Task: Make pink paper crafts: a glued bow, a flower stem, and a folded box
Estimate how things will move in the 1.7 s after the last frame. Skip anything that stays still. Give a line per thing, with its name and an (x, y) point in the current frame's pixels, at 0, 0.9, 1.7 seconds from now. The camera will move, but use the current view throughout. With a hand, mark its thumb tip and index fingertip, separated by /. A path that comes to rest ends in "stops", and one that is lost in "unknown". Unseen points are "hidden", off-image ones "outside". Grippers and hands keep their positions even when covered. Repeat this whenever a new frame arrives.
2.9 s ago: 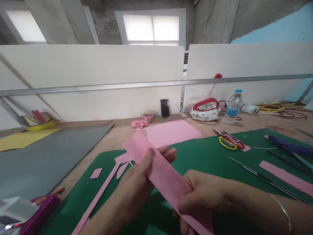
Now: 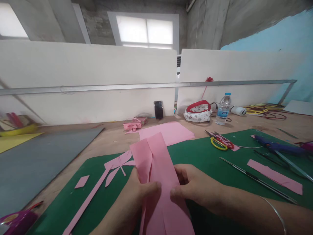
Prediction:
creased pink paper sheet: (160, 186) (162, 186) (163, 193)
left hand: (165, 190)/(164, 160) (144, 201)/(158, 169) (145, 206)/(161, 166)
right hand: (175, 201)/(163, 188) (173, 181)/(174, 188) (173, 192)/(177, 196)

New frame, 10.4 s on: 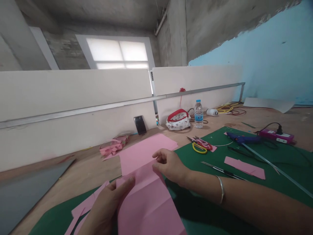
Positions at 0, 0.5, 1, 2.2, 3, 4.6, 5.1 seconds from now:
creased pink paper sheet: (149, 206) (149, 208) (156, 220) (168, 200) (170, 222) hidden hidden
right hand: (154, 168)/(152, 159) (156, 165)/(154, 162) (151, 175)/(151, 179) (162, 154)/(161, 157) (164, 178)/(165, 176) unknown

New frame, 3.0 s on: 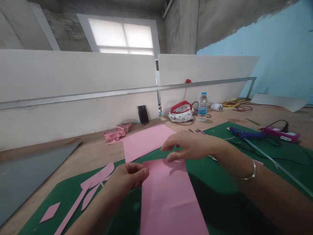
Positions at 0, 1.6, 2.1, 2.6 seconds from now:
creased pink paper sheet: (169, 199) hidden hidden (181, 171)

